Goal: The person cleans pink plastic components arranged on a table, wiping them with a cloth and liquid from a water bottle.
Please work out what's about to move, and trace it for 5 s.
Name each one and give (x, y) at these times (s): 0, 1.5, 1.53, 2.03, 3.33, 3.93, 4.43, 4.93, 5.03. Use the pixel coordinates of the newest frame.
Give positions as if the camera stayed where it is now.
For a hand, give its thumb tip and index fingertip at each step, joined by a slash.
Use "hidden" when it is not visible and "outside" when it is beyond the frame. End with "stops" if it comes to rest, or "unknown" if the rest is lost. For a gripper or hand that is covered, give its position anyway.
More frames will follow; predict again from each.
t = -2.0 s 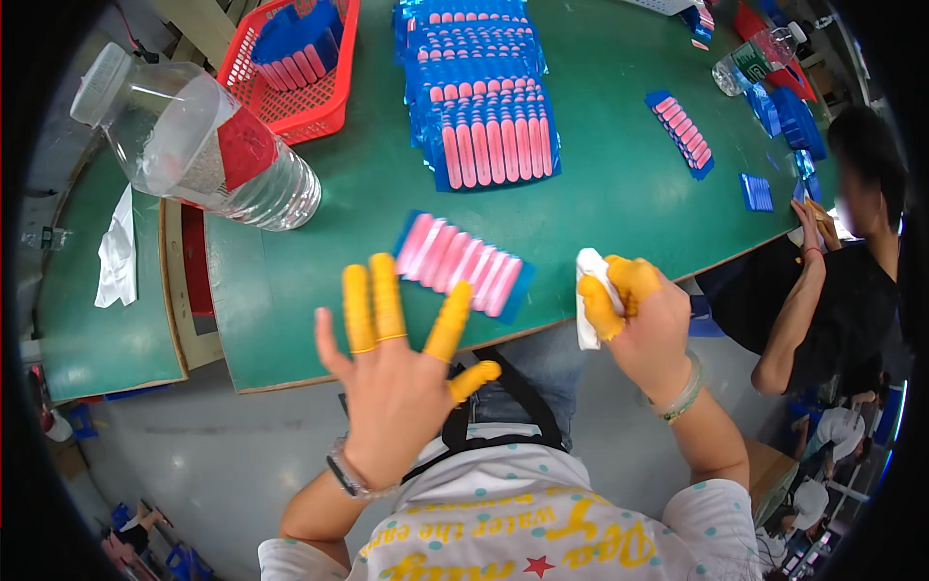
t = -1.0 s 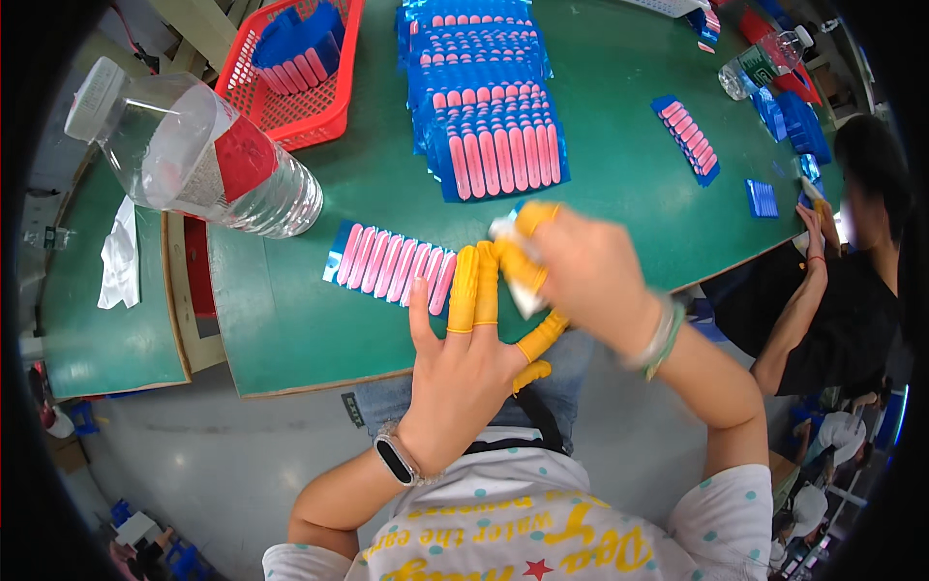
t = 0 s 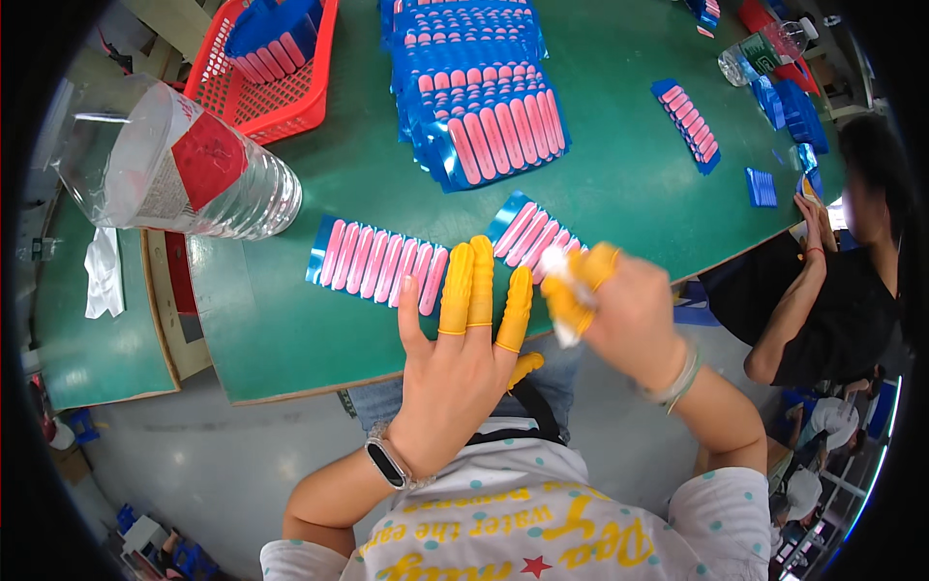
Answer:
white wiping cloth: (559, 290) (634, 281) (634, 276) (561, 225) (626, 279) (604, 318) (609, 326) (637, 271) (604, 242)
blue sheet of pink strips: (544, 247) (370, 262) (370, 262) (370, 262) (370, 262) (370, 262) hidden hidden hidden
blue sheet of pink strips: (505, 138) (551, 233) (567, 257) (574, 275) (573, 271) (575, 269) (398, 269) stops
blue sheet of pink strips: hidden (497, 144) (497, 144) (497, 144) (497, 144) (497, 144) (497, 144) (582, 265) (586, 265)
left hand: (528, 357)/(514, 277) (540, 322)/(515, 256) (543, 333)/(523, 267) (536, 358)/(571, 314) (517, 341)/(558, 298) (520, 342)/(559, 297) (420, 343)/(367, 277) (556, 342)/(549, 276) (552, 346)/(573, 291)
right hand: (553, 290)/(574, 278) (631, 270)/(644, 254) (630, 260)/(641, 245) (550, 236)/(567, 219) (604, 284)/(627, 271) (600, 310)/(625, 300) (606, 322)/(629, 309) (636, 255)/(642, 238) (606, 227)/(616, 206)

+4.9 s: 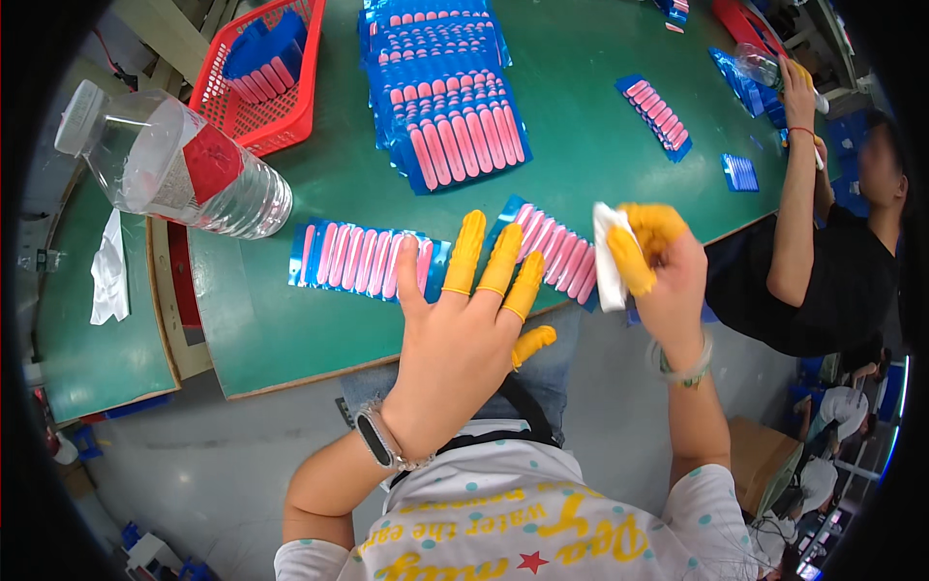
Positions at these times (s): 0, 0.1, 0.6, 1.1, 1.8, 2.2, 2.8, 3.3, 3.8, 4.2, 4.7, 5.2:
white wiping cloth: (608, 256) (573, 231) (534, 236) (539, 275) (588, 271) (583, 301) (580, 320) (572, 213) (544, 232) (588, 235) (563, 303) (571, 314)
blue sheet of pink strips: (555, 254) (559, 254) (551, 261) (551, 248) (551, 256) (555, 255) (375, 253) stops
blue sheet of pink strips: (467, 147) (467, 147) (467, 147) (467, 147) (467, 147) (467, 147) (467, 147) (555, 250) stops
left hand: (535, 331)/(523, 267) (532, 335)/(548, 281) (508, 321)/(560, 294) (514, 335)/(511, 269) (506, 336)/(538, 281) (508, 338)/(536, 280) (462, 284)/(413, 211) (537, 341)/(564, 281) (523, 346)/(554, 290) (526, 346)/(513, 263) (516, 334)/(545, 277) (520, 338)/(545, 275)
right hand: (605, 240)/(611, 224) (574, 216)/(583, 197) (531, 233)/(543, 211) (547, 266)/(566, 252) (587, 264)/(609, 253) (571, 302)/(592, 286) (579, 319)/(598, 308) (573, 206)/(580, 182) (535, 228)/(545, 211) (572, 242)/(595, 238) (566, 298)/(586, 283) (567, 310)/(592, 296)

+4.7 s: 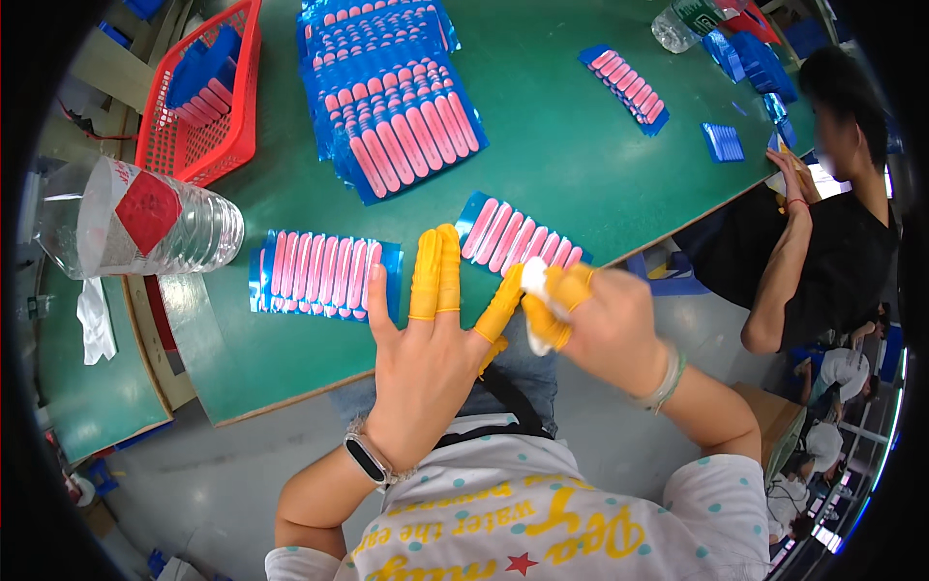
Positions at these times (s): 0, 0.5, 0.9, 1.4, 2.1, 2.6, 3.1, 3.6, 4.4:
white wiping cloth: (536, 298) (547, 308) (573, 311) (601, 276) (513, 194) (522, 280) (598, 171) (531, 261) (563, 279)
blue sheet of pink strips: (523, 247) (521, 243) (329, 270) stops
blue sheet of pink strips: (415, 144) (415, 144) (415, 144) (521, 235) (522, 240) (523, 228) (551, 173) (519, 245) (525, 247)
left hand: (490, 332)/(514, 272) (495, 336)/(513, 269) (383, 344)/(318, 285) (504, 315)/(477, 246) (490, 318)/(533, 282) (498, 337)/(480, 261) (520, 329)/(506, 242) (508, 331)/(508, 260) (495, 329)/(524, 273)
right hand: (540, 291)/(559, 275) (543, 304)/(568, 288) (571, 303)/(589, 283) (598, 260)/(611, 240) (497, 205)/(509, 181) (526, 253)/(543, 235) (582, 157)/(601, 151) (533, 243)/(553, 226) (552, 260)/(579, 244)

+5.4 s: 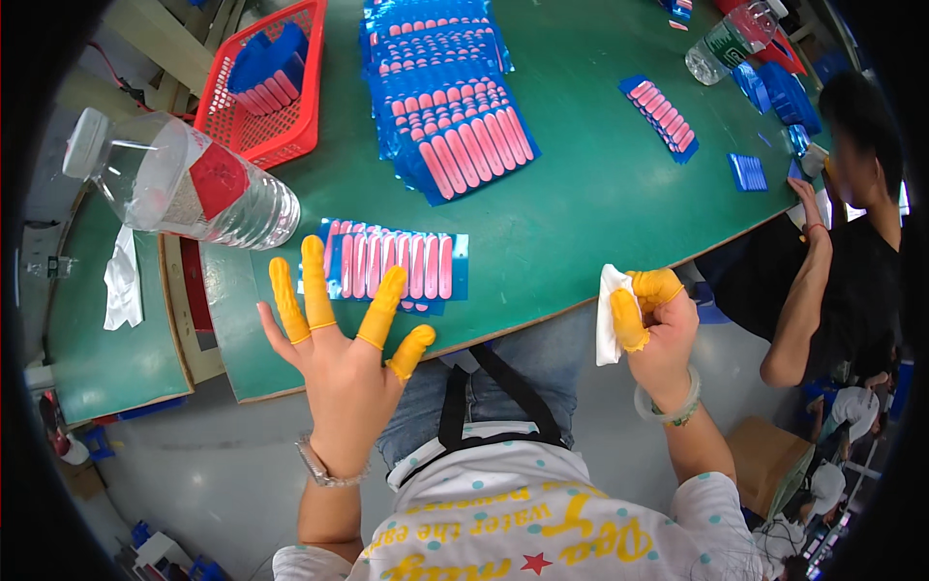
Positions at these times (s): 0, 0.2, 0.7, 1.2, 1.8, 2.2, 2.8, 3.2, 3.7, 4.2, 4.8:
white wiping cloth: (610, 314) (608, 323) (567, 217) (553, 211) (552, 284) (608, 240) (633, 204) (631, 253) (648, 280) (636, 287) (547, 214)
blue sheet of pink strips: (476, 153) (476, 152) (568, 254) (562, 258) (552, 248) (587, 214) (588, 215) (591, 221) (531, 246) (389, 262) (389, 262)
blue sheet of pink strips: hidden hidden (489, 157) (489, 157) (489, 157) (489, 157) (489, 157) (489, 157) (489, 157) (494, 163) (568, 257)
left hand: (432, 331)/(398, 266) (501, 268)/(467, 200) (552, 348)/(580, 288) (547, 345)/(581, 292) (540, 343)/(529, 269) (554, 337)/(562, 266) (577, 316)/(585, 241) (577, 312)/(588, 240) (539, 349)/(501, 268) (540, 274)/(499, 208) (552, 348)/(574, 293)
right hand: (611, 301)/(622, 291) (614, 308)/(623, 299) (562, 219)/(569, 191) (560, 219)/(567, 199) (581, 257)/(594, 239) (598, 233)/(622, 227) (620, 210)/(643, 203) (618, 243)/(642, 233) (645, 260)/(654, 262) (636, 265)/(646, 265) (535, 234)/(550, 211)

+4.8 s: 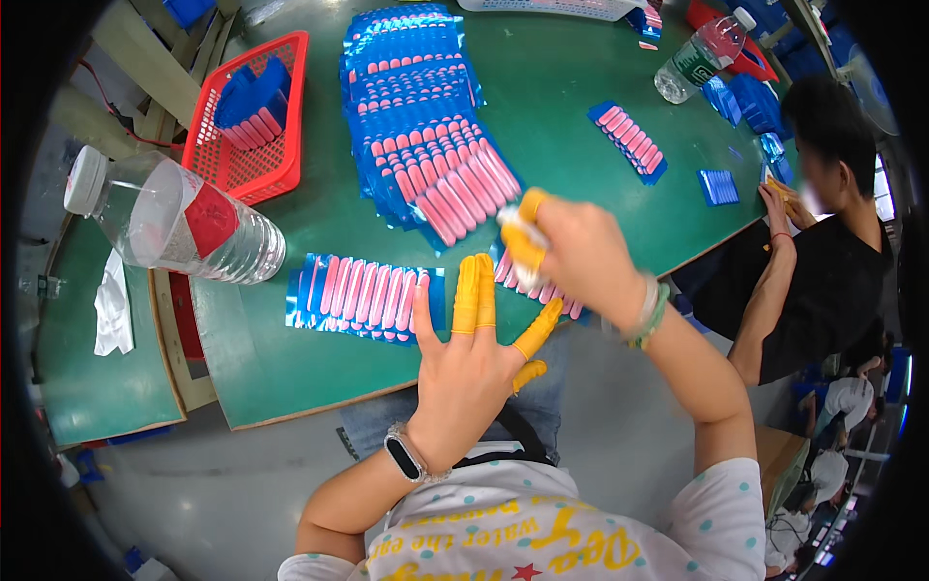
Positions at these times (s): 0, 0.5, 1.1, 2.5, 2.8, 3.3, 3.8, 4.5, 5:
white wiping cloth: (518, 244) (551, 238) (582, 254) (567, 351) (567, 258) (514, 263) (500, 272) (580, 242) (595, 262)
blue sheet of pink strips: (540, 283) (543, 277) (543, 275) (363, 298) stops
blue sheet of pink strips: (469, 198) (469, 198) (469, 198) (469, 182) (543, 267) hidden hidden (548, 266) (550, 266)
left hand: (530, 369)/(547, 316) (533, 366)/(538, 302) (529, 364)/(533, 300) (513, 283)/(480, 220) (538, 357)/(531, 295) (539, 357)/(556, 308) (529, 366)/(545, 308) (530, 356)/(526, 294) (533, 357)/(540, 299)
right hand: (508, 263)/(521, 241) (536, 239)/(556, 222) (567, 263)/(588, 254) (568, 336)/(579, 320) (564, 245)/(576, 233) (507, 250)/(531, 234) (502, 276)/(511, 255) (565, 244)/(587, 241) (576, 268)/(598, 265)

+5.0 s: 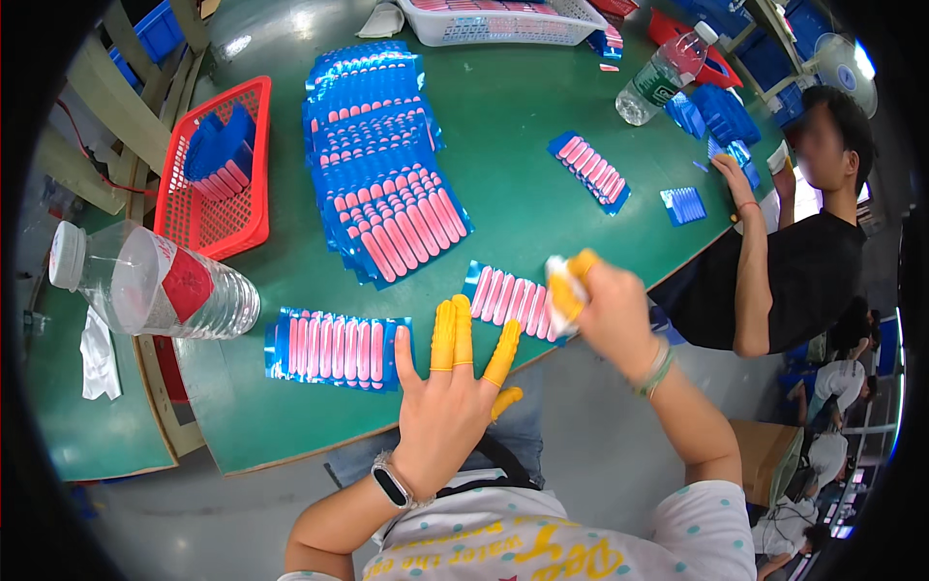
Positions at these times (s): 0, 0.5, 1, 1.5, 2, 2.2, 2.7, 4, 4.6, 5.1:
white wiping cloth: (560, 295) (564, 323) (560, 357) (481, 318) (432, 350) (423, 350) (416, 340) (568, 258) (530, 281) (457, 328)
large clear bottle with red label: (157, 285) (157, 285) (157, 285) (163, 280) (236, 351) (234, 350) (225, 357) (147, 289) stops
blue sheet of pink strips: (517, 302) (516, 303) (402, 337) (342, 355) stops
blue sheet of pink strips: (414, 234) (414, 234) (414, 234) (414, 234) (414, 234) (414, 234) (414, 234) (414, 234) (501, 327) hidden
left hand: (506, 390)/(509, 336) (506, 387)/(515, 332) (454, 421)/(411, 366) (243, 303)/(143, 258) (226, 359)/(204, 317) (213, 357)/(207, 321) (199, 358)/(201, 324) (196, 361)/(120, 333) (500, 394)/(482, 333) (480, 403)/(506, 361)
right hand: (543, 302)/(564, 298) (554, 316)/(575, 309) (553, 341)/(561, 335) (480, 310)/(450, 259) (431, 322)/(417, 280) (424, 332)/(415, 290) (408, 328)/(415, 282) (572, 244)/(579, 223) (539, 261)/(543, 239) (469, 322)/(475, 305)

